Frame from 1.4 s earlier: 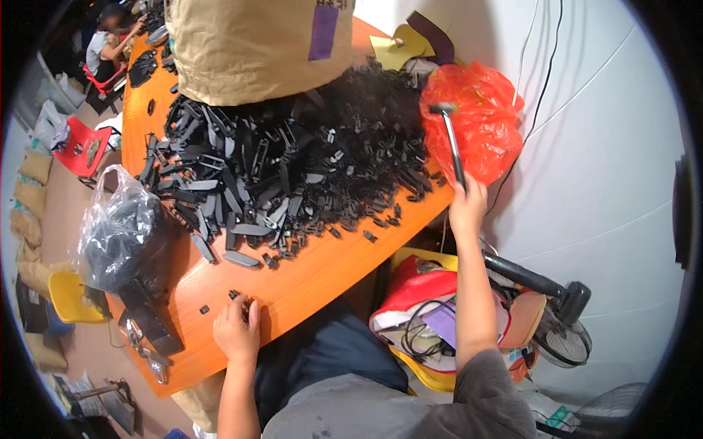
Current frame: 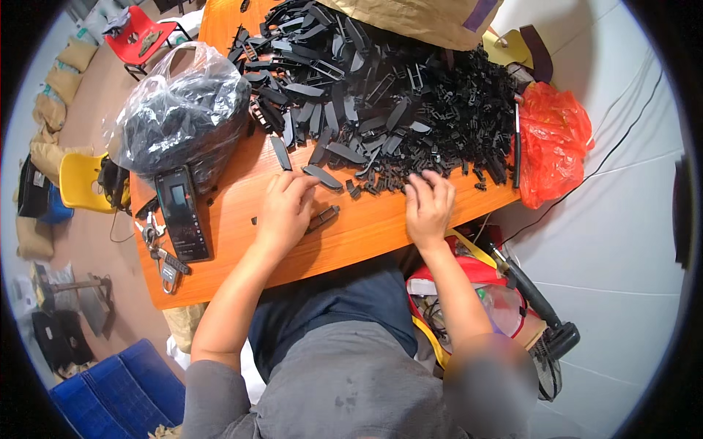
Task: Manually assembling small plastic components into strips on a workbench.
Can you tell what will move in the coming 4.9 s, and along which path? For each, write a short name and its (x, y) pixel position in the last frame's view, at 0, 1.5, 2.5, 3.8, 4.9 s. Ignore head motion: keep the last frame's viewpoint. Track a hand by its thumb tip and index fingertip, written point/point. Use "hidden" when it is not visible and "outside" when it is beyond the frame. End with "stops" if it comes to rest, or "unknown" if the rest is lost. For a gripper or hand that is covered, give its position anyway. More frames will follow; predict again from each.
long black plastic shell: (322, 218) (333, 236) stops
small black plastic clip: hidden (377, 197) (350, 202) (339, 235) hidden
left hand: (316, 198)/(312, 186) (327, 247)/(320, 232) stops
right hand: (406, 189)/(412, 175) (372, 202)/(375, 197) (353, 186)/(354, 176) (349, 243)/(342, 236) (336, 232)/(341, 229)

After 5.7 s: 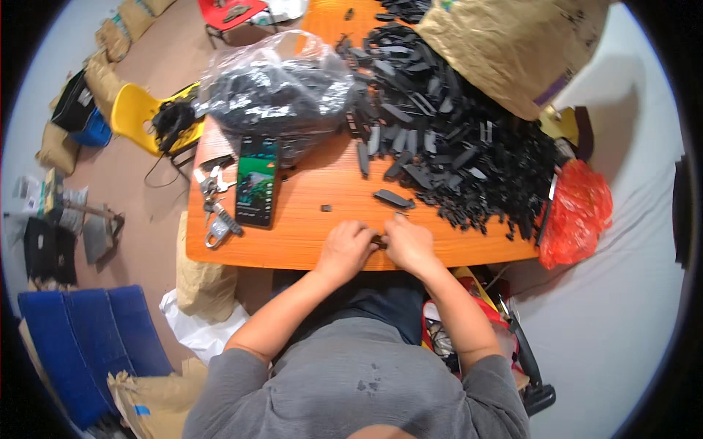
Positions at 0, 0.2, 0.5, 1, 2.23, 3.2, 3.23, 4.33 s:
long black plastic shell: (392, 199) (392, 199) (399, 202) (376, 196) (370, 208) (392, 225) stops
long black plastic shell: (417, 177) (417, 177) (417, 177) (419, 175) (407, 229) (388, 238) stops
long black plastic shell: (398, 166) (398, 166) (398, 166) (398, 166) (398, 166) (398, 174) (395, 184) hidden
left hand: (374, 249)/(372, 235) (371, 247)/(369, 235) (385, 216)/(387, 202) (363, 199)/(363, 183) (345, 211)/(352, 191) (353, 170)/(364, 163) (349, 170)/(359, 165) (369, 275)/(376, 226)
right hand: (384, 240)/(390, 236) (391, 233)/(395, 230) (409, 210)/(413, 208) (417, 186)/(423, 178) (395, 230)/(399, 218) (393, 185)/(404, 175) (392, 195)/(401, 183) (376, 180)/(381, 170)

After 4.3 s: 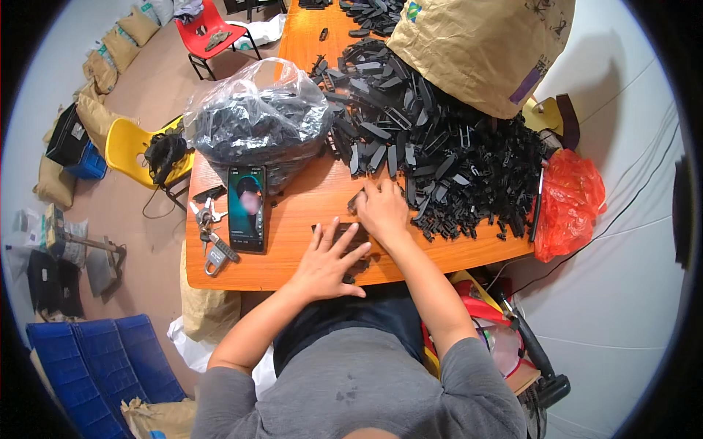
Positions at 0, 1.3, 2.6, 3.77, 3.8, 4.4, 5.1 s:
long black plastic shell: hidden hidden (347, 175) (363, 164) (359, 167) (362, 162) (356, 172)
left hand: (363, 290)/(364, 242) (371, 223)/(364, 195) (319, 208)/(331, 185) (340, 183)/(339, 163) (340, 182)/(337, 161) (358, 181)/(354, 163) (369, 213)/(354, 177)
right hand: (360, 198)/(365, 187) (369, 163)/(383, 150) (384, 212)/(386, 199) (368, 161)/(366, 154) (368, 160)/(363, 155) (364, 164)/(362, 154) (344, 157)/(348, 145)

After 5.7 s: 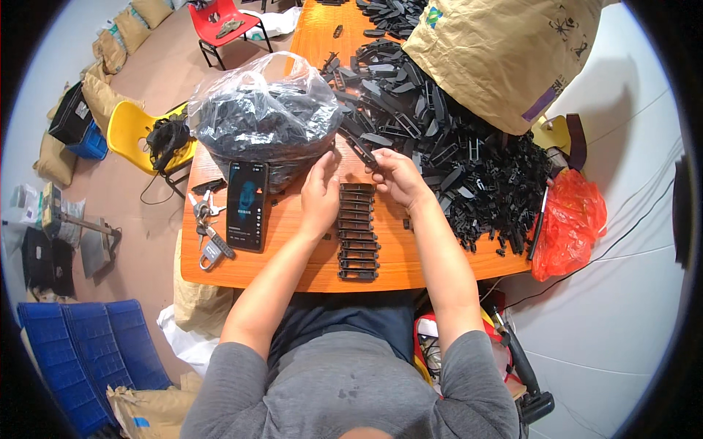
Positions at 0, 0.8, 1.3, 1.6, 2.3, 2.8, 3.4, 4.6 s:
long black plastic shell: (357, 275) (357, 275) (357, 275) (357, 275) (353, 277) (343, 278) (331, 278) (331, 278)
left hand: (336, 177)/(329, 155) (346, 176)/(348, 171) (322, 171)/(323, 168) (322, 174)/(321, 165) (362, 166)/(350, 144) (359, 182)/(343, 156) (394, 180)/(398, 172) (373, 259)/(383, 245)
right hand: (376, 155)/(370, 158) (379, 142)/(381, 140) (352, 165)/(355, 165) (363, 165)/(359, 163) (345, 272)/(365, 235) (298, 262)/(321, 227) (411, 206)/(421, 202) (404, 264)/(415, 246)

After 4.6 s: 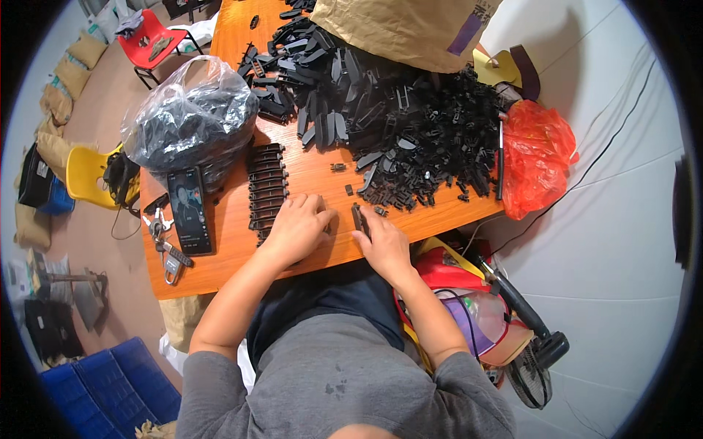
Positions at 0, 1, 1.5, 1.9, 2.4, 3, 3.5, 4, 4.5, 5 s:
left hand: (324, 234)/(331, 217) (334, 174)/(333, 163) (372, 182)/(369, 173) (338, 177)/(335, 175) (332, 184)/(331, 146) (310, 204)/(326, 183) (294, 163)/(292, 156) (308, 157)/(298, 149) (310, 167)/(313, 163) (319, 191)/(324, 180)
right hand: (358, 232)/(366, 211) (423, 151)/(428, 146) (391, 194)/(408, 170) (386, 169)/(395, 159) (369, 169)/(382, 162) (363, 209)/(352, 200) (311, 151)/(327, 140) (328, 158)/(333, 152) (335, 170)/(342, 170) (333, 144)/(341, 150)

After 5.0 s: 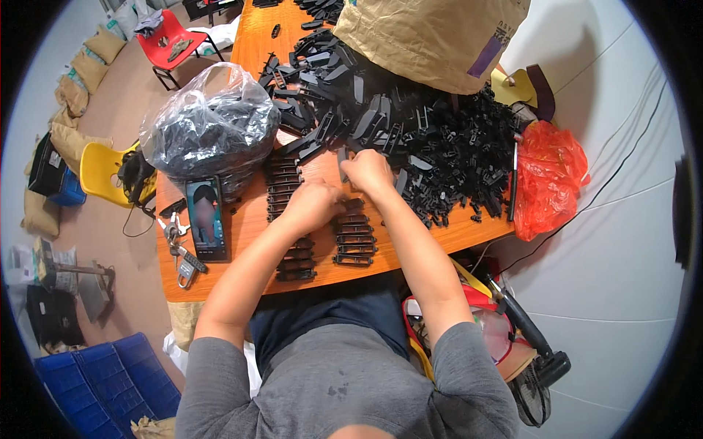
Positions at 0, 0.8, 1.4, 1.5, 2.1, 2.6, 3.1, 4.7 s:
long black plastic shell: (343, 165) (340, 183) (340, 194) (334, 198) (345, 201) hidden hidden hidden
left hand: (335, 207)/(341, 197) (315, 163)/(307, 153) (317, 169)/(312, 158) (316, 170)/(312, 160) (338, 188)/(334, 179) (329, 164)/(331, 157) (327, 186)/(338, 173) (314, 165)/(322, 151)
right hand: (351, 162)/(358, 167) (348, 191)/(350, 181) (347, 197)/(353, 188) (344, 204)/(351, 195) (358, 165)/(360, 157) (365, 167)/(366, 162) (366, 169)/(366, 165) (355, 158)/(355, 151)

